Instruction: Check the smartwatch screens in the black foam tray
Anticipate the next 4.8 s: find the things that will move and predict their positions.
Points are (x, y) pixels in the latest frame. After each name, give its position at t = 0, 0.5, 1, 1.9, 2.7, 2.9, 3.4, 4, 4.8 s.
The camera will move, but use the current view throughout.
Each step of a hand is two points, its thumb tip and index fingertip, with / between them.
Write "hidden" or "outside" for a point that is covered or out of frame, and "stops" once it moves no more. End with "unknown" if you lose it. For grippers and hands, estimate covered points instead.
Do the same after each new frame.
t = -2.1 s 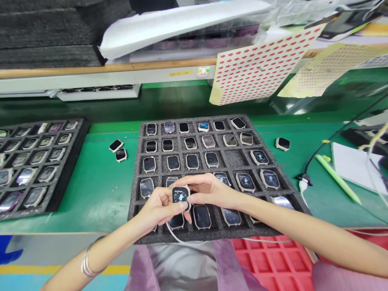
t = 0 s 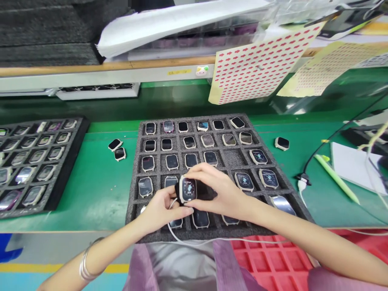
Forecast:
silver smartwatch: (189, 190) (182, 193) (182, 197) (181, 209) (183, 201) (194, 185) (192, 178) (190, 171) (190, 171)
silver smartwatch: (171, 182) (171, 182) (171, 182) (171, 182) (171, 182) (171, 182) (168, 184) (161, 203) (165, 187)
black charging puck with white cable: (178, 192) hidden hidden hidden hidden (181, 196) (163, 199) hidden hidden
left hand: (194, 210)/(190, 198) (191, 201)/(191, 198) (190, 203)/(188, 204) (185, 219)/(187, 218) (191, 208)/(190, 207) (193, 212)/(192, 202) (172, 208)/(172, 204) (173, 212)/(175, 196) (172, 188)/(173, 192)
right hand: (189, 200)/(182, 180) (185, 202)/(175, 186) (184, 206)/(176, 189) (192, 219)/(178, 197) (186, 215)/(178, 190) (192, 198)/(185, 178) (173, 189)/(172, 183) (168, 210)/(157, 195) (167, 196)/(160, 177)

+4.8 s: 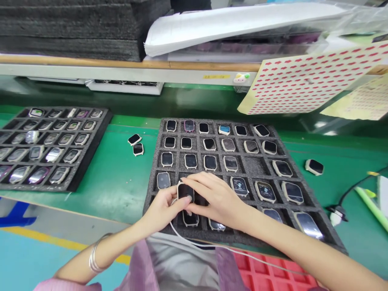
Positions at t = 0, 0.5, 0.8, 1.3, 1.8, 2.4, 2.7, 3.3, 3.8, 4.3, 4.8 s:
silver smartwatch: (186, 194) (187, 196) (186, 196) (186, 202) (190, 201) (188, 192) (187, 188) (185, 180) stops
silver smartwatch: (164, 180) (164, 180) (164, 180) (164, 180) (164, 180) (164, 180) (163, 177) (156, 200) (158, 204) stops
black charging puck with white cable: hidden hidden hidden hidden (182, 200) (159, 205) (156, 198) hidden hidden hidden hidden
left hand: (192, 196)/(191, 200) (195, 198)/(190, 210) (180, 187)/(187, 216) (193, 205)/(187, 210) (193, 208)/(194, 200) (168, 212)/(169, 207) (167, 208)/(166, 202) (167, 205)/(169, 200) (168, 207)/(169, 206) stops
right hand: (185, 203)/(180, 182) (187, 209)/(182, 184) (185, 209)/(181, 185) (186, 218)/(180, 192) (189, 207)/(186, 188) (170, 188)/(162, 176) (167, 182)/(160, 170) (163, 206)/(152, 194) (162, 211)/(152, 196) (162, 212)/(152, 196) (162, 215)/(152, 196)

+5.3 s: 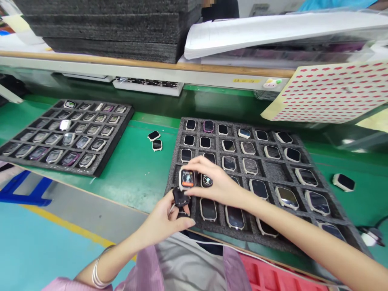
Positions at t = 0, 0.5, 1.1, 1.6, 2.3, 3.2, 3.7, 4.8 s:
silver smartwatch: hidden (178, 202) (187, 198) (186, 199) (185, 207) (183, 208) (184, 195) (181, 201)
silver smartwatch: (209, 209) (209, 209) (209, 209) (209, 209) (209, 209) (209, 209) (209, 209) (216, 203)
black charging puck with white cable: (181, 196) (154, 197) (161, 188) hidden hidden hidden (164, 209) hidden
left hand: (192, 214)/(188, 198) (161, 204)/(165, 196) (174, 199)/(174, 193) (195, 204)/(194, 204) (192, 210)/(192, 211) (190, 211)/(191, 212) (174, 217)/(175, 211) (223, 210)/(221, 201)
right hand: (185, 193)/(180, 173) (178, 211)/(184, 197) (188, 208)/(183, 192) (191, 208)/(181, 194) (189, 217)/(179, 200) (185, 220)/(179, 200) (182, 209)/(180, 189) (216, 213)/(208, 194)

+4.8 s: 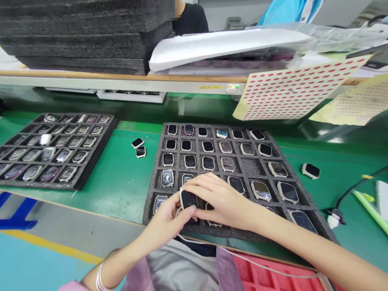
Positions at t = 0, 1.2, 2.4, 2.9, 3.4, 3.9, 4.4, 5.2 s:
left hand: (196, 206)/(197, 198) (191, 202)/(189, 217) (195, 204)/(195, 204) (188, 197)/(187, 216) (196, 206)/(197, 205) (192, 206)/(196, 202) (193, 207)/(190, 216) (189, 201)/(194, 206)

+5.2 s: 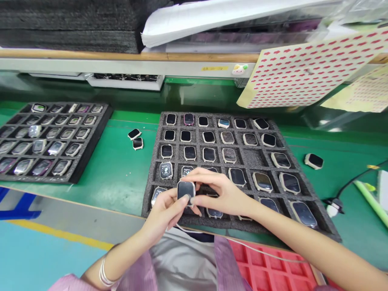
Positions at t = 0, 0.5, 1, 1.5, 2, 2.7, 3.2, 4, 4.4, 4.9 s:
silver smartwatch: (186, 192) (196, 189) (191, 194) (187, 197) (189, 201) (188, 207) (189, 202) (190, 198) (189, 210) (189, 201)
left hand: (189, 195)/(195, 199) (195, 203)/(199, 193) (199, 212)/(200, 196) (195, 202)/(197, 197) (196, 205)/(196, 205) (193, 214)/(198, 212) (194, 209)/(189, 217) (193, 203)/(191, 211) (191, 211)/(199, 217) (194, 206)/(194, 210)
right hand: (192, 203)/(181, 182) (195, 201)/(189, 180) (192, 201)/(184, 184) (188, 204)/(183, 186) (191, 205)/(185, 189) (196, 212)/(185, 196) (197, 223)/(183, 191) (191, 212)/(184, 190) (198, 212)/(185, 198) (194, 222)/(183, 188)

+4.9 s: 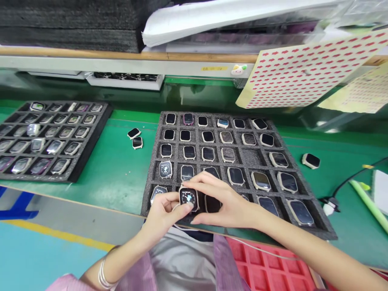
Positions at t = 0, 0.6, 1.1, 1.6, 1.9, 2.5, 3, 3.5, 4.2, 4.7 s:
silver smartwatch: (189, 199) (198, 192) (194, 193) (190, 197) (190, 201) (191, 207) (193, 206) (192, 206) (199, 203) hidden
silver smartwatch: (213, 204) (213, 204) (213, 204) (213, 204) (213, 204) (213, 204) (213, 204) (213, 204) (220, 209) (226, 220)
black charging puck with white cable: hidden (187, 193) hidden hidden hidden hidden hidden hidden (188, 202) hidden
left hand: (193, 204)/(194, 208) (194, 203)/(199, 202) (193, 205)/(199, 199) (193, 207)/(194, 204) (192, 206)/(196, 209) (192, 218)/(198, 215) (197, 217)/(194, 219) (197, 220)/(194, 217) (196, 215)/(193, 204) unknown
right hand: (193, 220)/(182, 186) (198, 201)/(194, 183) (196, 204)/(189, 184) (191, 208)/(182, 187) (196, 213)/(184, 189) (200, 214)/(185, 195) (198, 222)/(185, 194) (198, 226)/(185, 196) (214, 214)/(215, 203) (218, 224)/(223, 210)

